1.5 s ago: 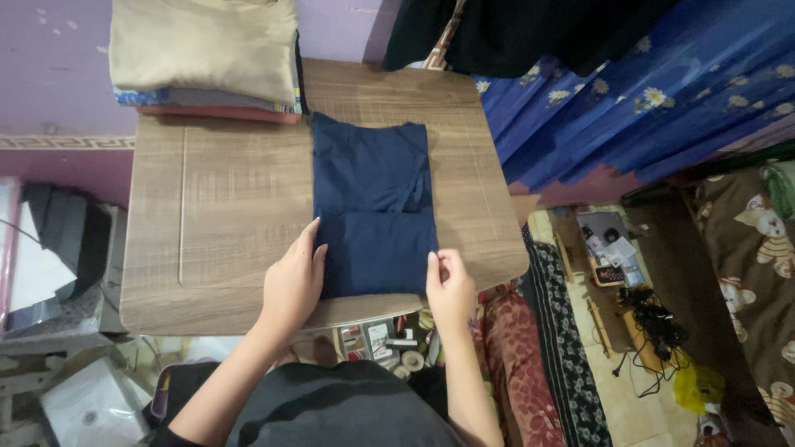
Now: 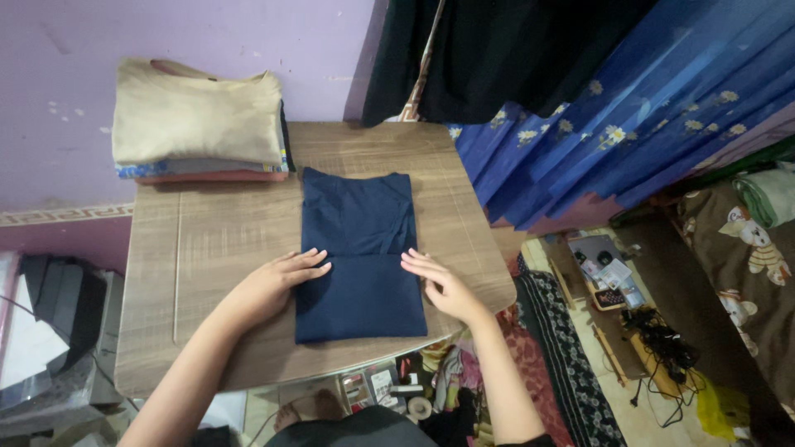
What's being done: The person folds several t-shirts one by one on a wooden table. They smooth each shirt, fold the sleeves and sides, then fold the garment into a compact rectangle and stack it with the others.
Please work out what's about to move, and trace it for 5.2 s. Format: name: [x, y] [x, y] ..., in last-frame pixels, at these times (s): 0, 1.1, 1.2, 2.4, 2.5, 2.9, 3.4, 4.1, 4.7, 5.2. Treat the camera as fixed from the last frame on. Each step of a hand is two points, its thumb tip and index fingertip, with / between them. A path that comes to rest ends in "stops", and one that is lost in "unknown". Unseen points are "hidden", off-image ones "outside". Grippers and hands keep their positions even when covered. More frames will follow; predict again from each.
navy blue t-shirt: [360, 256] [367, 278] [368, 270] [372, 261] [372, 261] [376, 281] [352, 278] [277, 287] [256, 311] [254, 316]
left hand: [286, 288]/[327, 267] [298, 321]/[301, 294] [309, 291]/[306, 271] [367, 258]/[364, 220] [366, 256]/[360, 218] [340, 263]/[327, 234] [313, 262]/[303, 233] [264, 332]/[256, 291] [250, 347]/[240, 310] [220, 351]/[185, 315]
right hand: [423, 281]/[399, 262] [422, 315]/[420, 307] [425, 293]/[428, 292] [381, 253]/[387, 221] [390, 249]/[397, 218] [405, 256]/[406, 231] [402, 261]/[401, 243] [302, 318]/[276, 293] [295, 313]/[289, 287] [326, 301]/[321, 268]

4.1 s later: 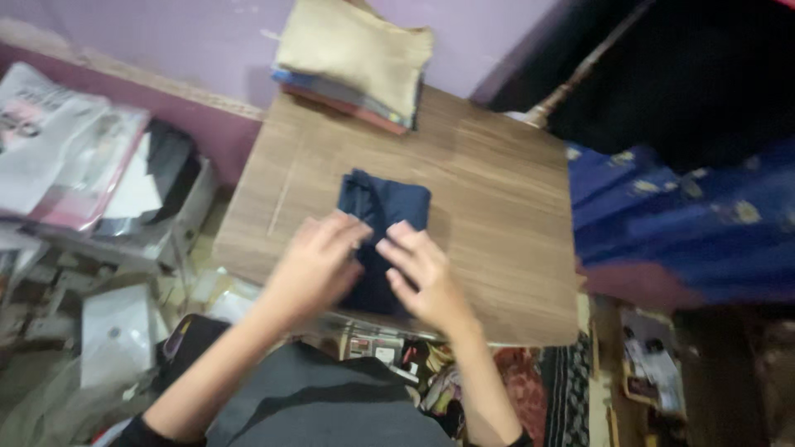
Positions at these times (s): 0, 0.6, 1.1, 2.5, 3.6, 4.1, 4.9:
navy blue t-shirt: [381, 238] [347, 251] [345, 255] [376, 219] [371, 58] [356, 58] [356, 58]
left hand: [351, 272]/[362, 234] [330, 279]/[333, 244] [305, 271]/[292, 228] [319, 169]/[319, 162] [325, 31]/outside [359, 38]/[360, 4] [215, 283]/[201, 254]
right hand: [389, 275]/[379, 244] [377, 268]/[380, 243] [404, 269]/[410, 239] [457, 203]/[464, 193] [424, 66]/[461, 29] [403, 52]/[404, 26] [219, 111]/[210, 104]

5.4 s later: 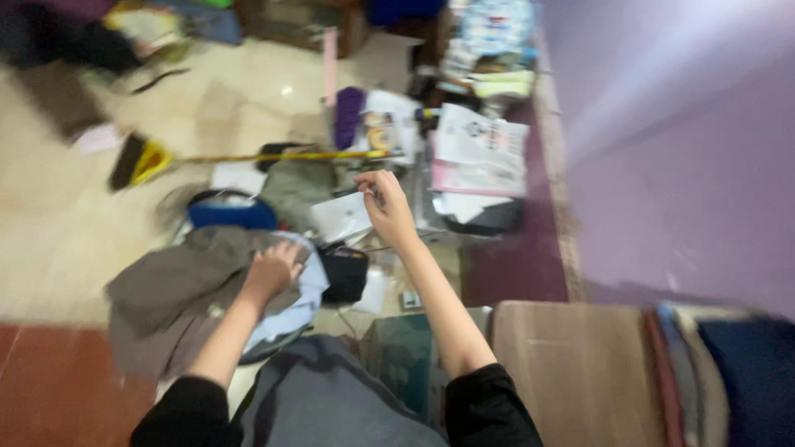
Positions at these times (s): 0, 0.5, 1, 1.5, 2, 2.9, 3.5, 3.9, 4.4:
grey-khaki shirt: [193, 276] [233, 279] [242, 267] [301, 213] [589, 310] outside outside outside outside
left hand: [300, 269]/[296, 246] [257, 290]/[249, 281] [179, 220]/[179, 219] [230, 162]/[235, 149] [484, 312]/[491, 302] outside outside outside outside
right hand: [367, 194]/[359, 179] [300, 265]/[288, 259] [311, 293]/[310, 264] [385, 226]/[377, 212] [656, 282]/[649, 266] outside outside outside outside

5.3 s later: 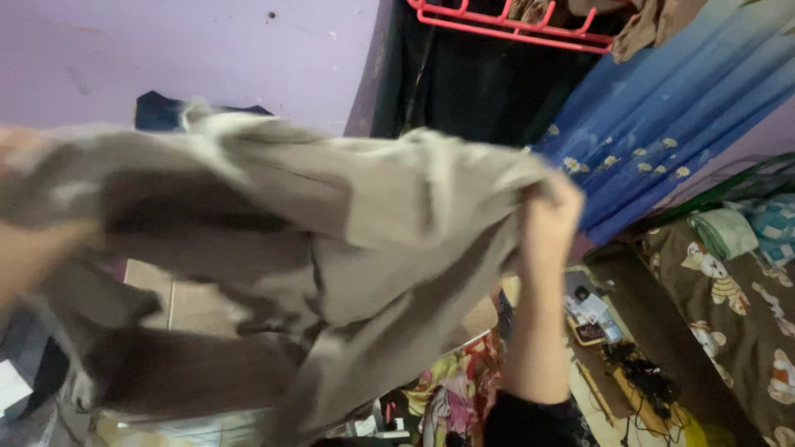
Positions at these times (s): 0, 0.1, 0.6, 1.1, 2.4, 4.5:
grey-khaki shirt: [292, 255] [281, 254] [274, 310] [254, 383] [325, 296] [270, 370]
left hand: [151, 239]/[139, 183] [164, 248]/[163, 199] [258, 269]/[265, 239] outside [21, 301]/[13, 269] [100, 359]/[83, 347]
right hand: [529, 187]/[515, 171] [554, 162]/[541, 158] [535, 203]/[533, 189] [541, 257]/[531, 251] [480, 173]/[478, 166] unknown

